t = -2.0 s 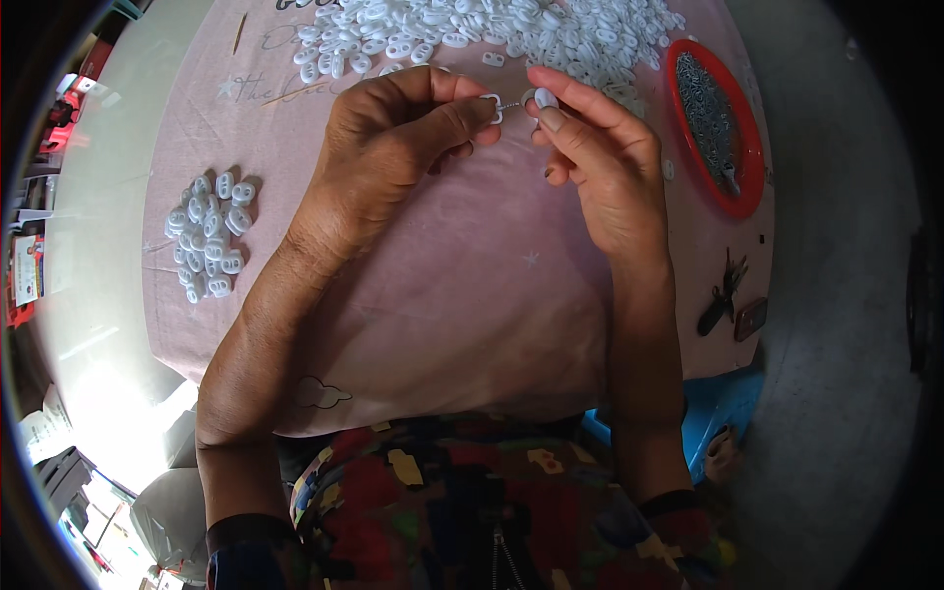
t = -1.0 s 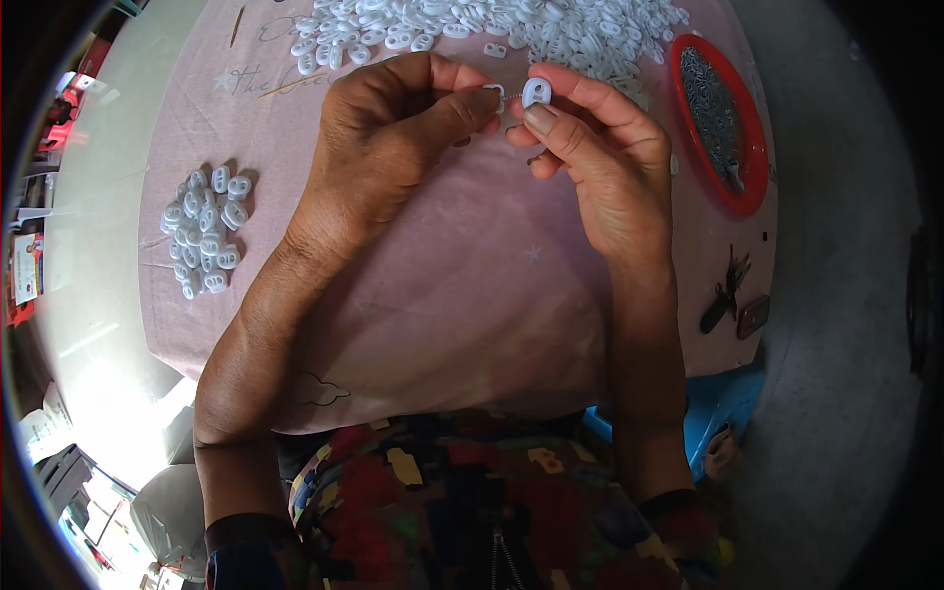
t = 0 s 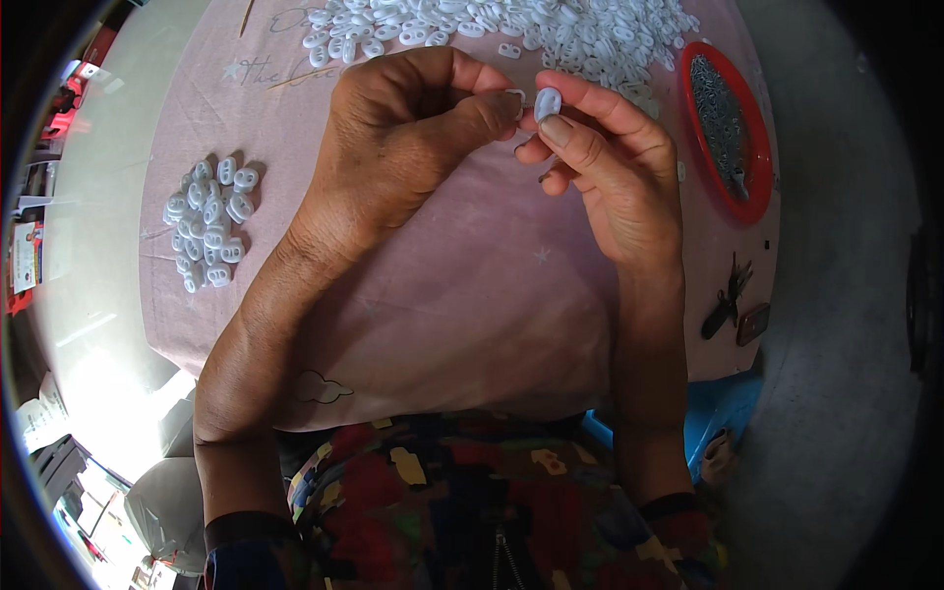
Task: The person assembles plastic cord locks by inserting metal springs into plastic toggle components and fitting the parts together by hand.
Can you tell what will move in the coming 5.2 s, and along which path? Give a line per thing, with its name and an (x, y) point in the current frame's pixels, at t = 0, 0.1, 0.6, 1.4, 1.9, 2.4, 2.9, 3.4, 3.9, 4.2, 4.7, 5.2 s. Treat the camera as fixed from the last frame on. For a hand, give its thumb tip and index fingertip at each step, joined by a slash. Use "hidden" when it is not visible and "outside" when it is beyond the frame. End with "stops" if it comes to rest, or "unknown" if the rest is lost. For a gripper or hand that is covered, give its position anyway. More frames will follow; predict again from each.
white cord lock housing: (515, 103) (513, 100) (515, 102) (521, 104) (521, 104) (531, 112) (531, 114) (537, 118) (535, 124) (539, 128) (523, 128) (512, 147)
white two-hole cord lock plunger: (547, 103) (552, 102) (549, 102) (541, 102) (540, 98) (546, 103) (543, 109) (548, 115) (545, 123) (547, 127) (532, 122) (521, 144)
left hand: (510, 100)/(514, 98) (508, 97)/(513, 95) (509, 99)/(511, 98) (515, 101)/(516, 103) (502, 101)/(511, 100) (508, 98)/(523, 101) (510, 102)/(519, 104) (516, 98)/(526, 104) (522, 103)/(524, 109) (521, 109)/(527, 116) (514, 106)/(514, 122) (509, 127)/(509, 137)
right hand: (557, 122)/(541, 77) (560, 119)/(546, 74) (555, 120)/(547, 80) (546, 126)/(541, 78) (533, 127)/(549, 67) (524, 130)/(553, 69) (527, 132)/(545, 70) (528, 132)/(541, 73) (524, 137)/(533, 77) (524, 138)/(533, 81) (517, 145)/(533, 93) (501, 162)/(536, 145)

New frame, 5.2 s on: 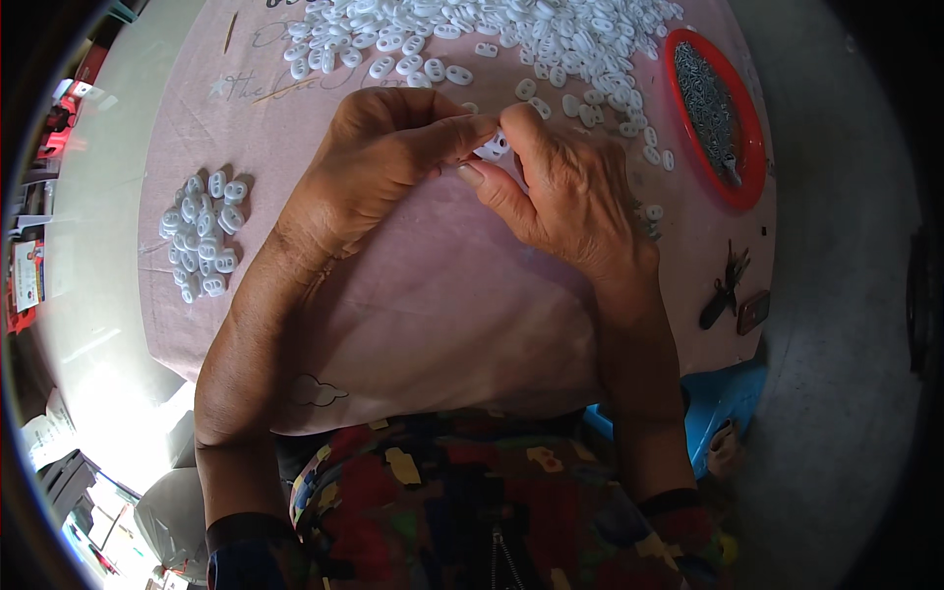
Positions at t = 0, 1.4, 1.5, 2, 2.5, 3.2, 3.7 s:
white cord lock housing: (490, 146) (467, 131) (462, 136) hidden hidden hidden hidden
white two-hole cord lock plunger: (499, 142) (472, 128) (468, 133) hidden hidden hidden hidden
left hand: (484, 126)/(486, 136) (463, 125)/(460, 127) (446, 121)/(448, 119) (233, 179)/(236, 167) (212, 204)/(209, 180) (186, 192)/(180, 165) (195, 107)/(202, 92)
right hand: (480, 161)/(515, 142) (491, 146)/(511, 122) (512, 127)/(529, 115) (696, 265)/(682, 263) (652, 479)/(644, 482) (541, 416)/(542, 416) (512, 404)/(525, 399)

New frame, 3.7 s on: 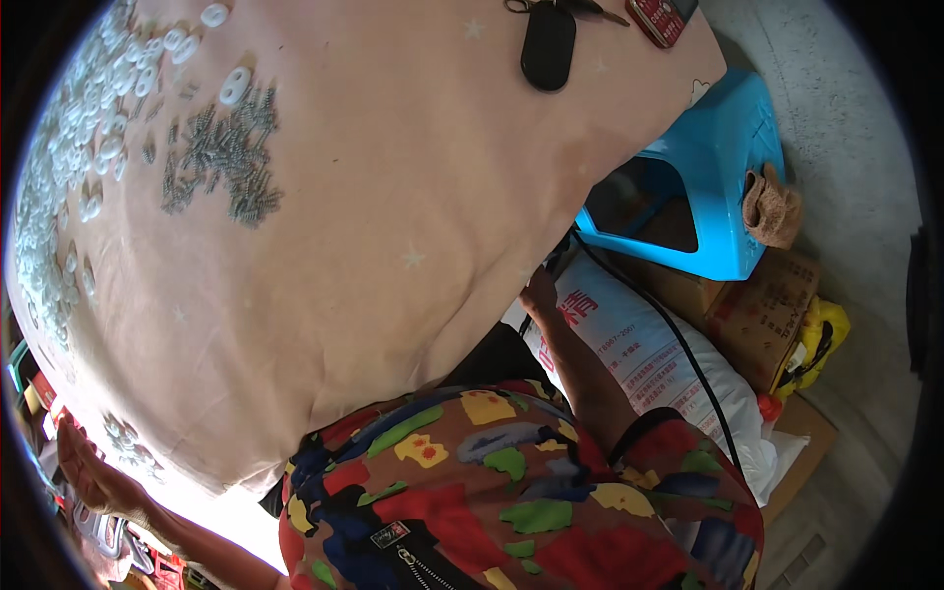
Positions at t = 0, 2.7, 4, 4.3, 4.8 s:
left hand: (70, 433)/(66, 417) (170, 513)/(168, 503) (320, 534)/(320, 521) (307, 515)/(306, 519) (316, 535)/(314, 536)
right hand: (516, 279)/(527, 264) (499, 320)/(497, 303) (306, 506)/(300, 481) (306, 500)/(303, 473) (305, 501)/(306, 469)

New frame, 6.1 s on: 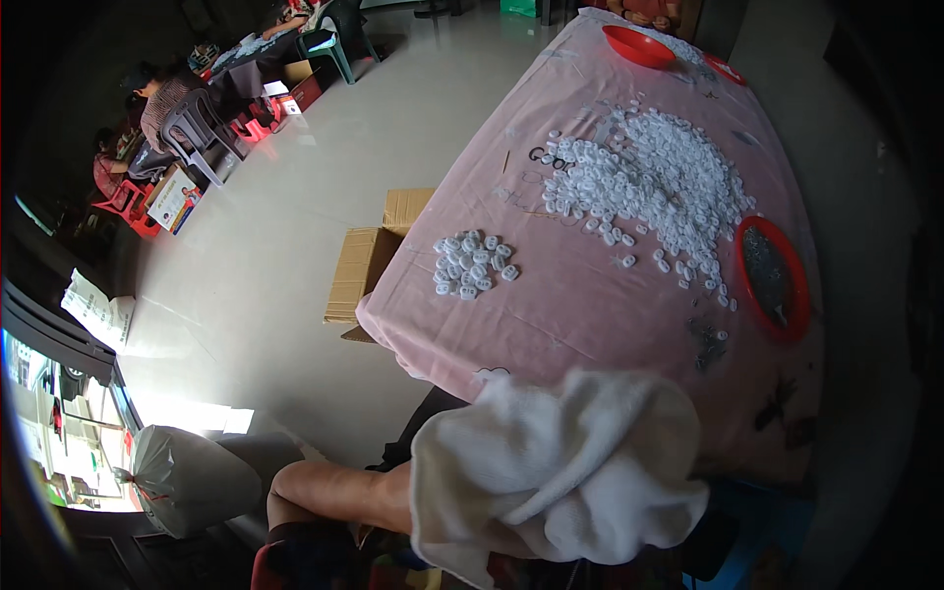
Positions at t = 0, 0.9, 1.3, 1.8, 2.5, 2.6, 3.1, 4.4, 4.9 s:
white cloth: (558, 469) (299, 470) (412, 532) (393, 420) hidden hidden hidden hidden hidden
left hand: (538, 527)/(579, 497) (522, 384)/(553, 376) (375, 351)/(416, 341) (391, 440)/(383, 439) (389, 451)/(407, 430) (375, 462)/(386, 438) (403, 407)/(406, 397) (429, 395)/(424, 372) (389, 395)/(402, 374)
right hand: (576, 434)/(574, 430) (564, 437)/(561, 431) (575, 435)/(571, 429) (623, 364)/(616, 363) (619, 349)/(614, 349) (616, 350)/(614, 347) (618, 352)/(616, 349) (445, 474)/(458, 465) (483, 303)/(478, 289)

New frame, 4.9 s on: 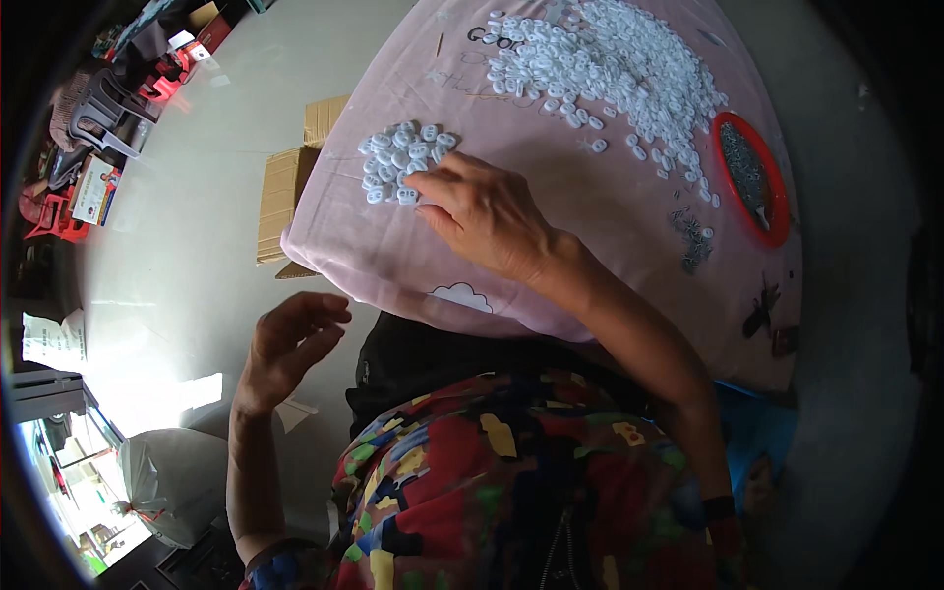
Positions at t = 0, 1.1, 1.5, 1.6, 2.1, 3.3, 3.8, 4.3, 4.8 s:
assembled white cord lock: (407, 195) (503, 215) (515, 234) (516, 235) (525, 231) (528, 235) (530, 235) (533, 247) (536, 261)
left hand: (336, 340)/(347, 311) (476, 215)/(484, 214) (488, 231)/(493, 222) (489, 230)/(495, 222) (497, 231)/(508, 222) (504, 241)/(510, 230) (507, 249)/(507, 228) (515, 271)/(518, 224) (518, 277)/(521, 246)
right hand: (432, 207)/(424, 191) (509, 235)/(510, 192) (515, 238)/(509, 207) (517, 235)/(509, 206) (520, 243)/(520, 201) (528, 243)/(528, 206) (541, 250)/(533, 209) (549, 269)/(547, 228) (545, 276)/(548, 242)

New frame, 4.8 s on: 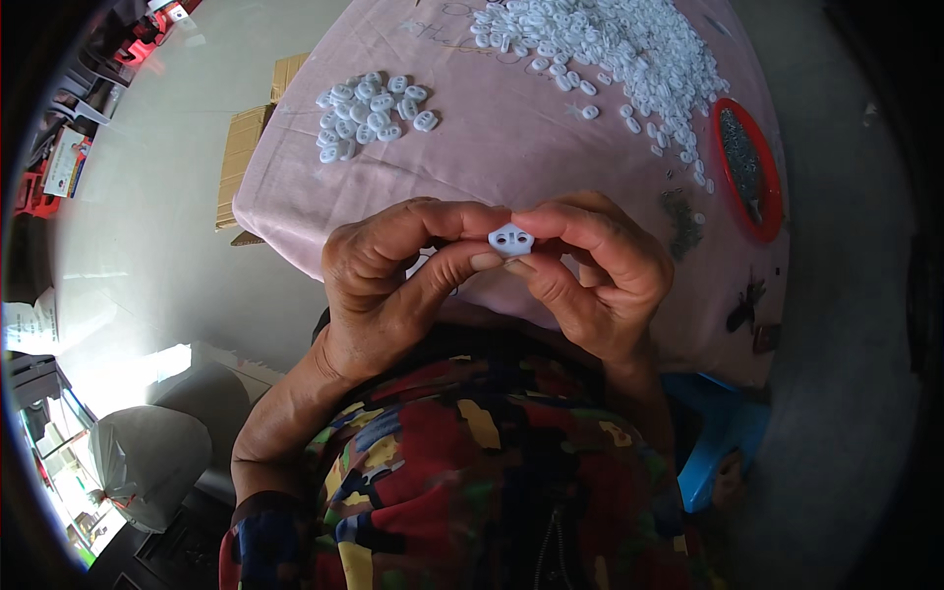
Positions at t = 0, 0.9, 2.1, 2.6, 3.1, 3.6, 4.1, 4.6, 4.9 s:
white oval cord lock part: (590, 112) (590, 112) (590, 112) (590, 112) (589, 136) (591, 141) (607, 146) (624, 152) (635, 156)
left hand: (487, 257)/(493, 220) (346, 156)/(336, 117) (411, 110)/(383, 49) (538, 119)/(549, 89) (591, 150)/(597, 131) (577, 149)/(582, 132) (633, 143)/(634, 129) (652, 153)/(646, 148) (635, 145)/(637, 151)
right hand: (520, 258)/(527, 217) (556, 224)/(548, 202) (624, 224)/(627, 205) (669, 173)/(669, 163) (678, 180)/(678, 167) (678, 174)/(678, 160) (679, 170)/(684, 166) (686, 164)/(689, 161) (670, 158)/(669, 154)

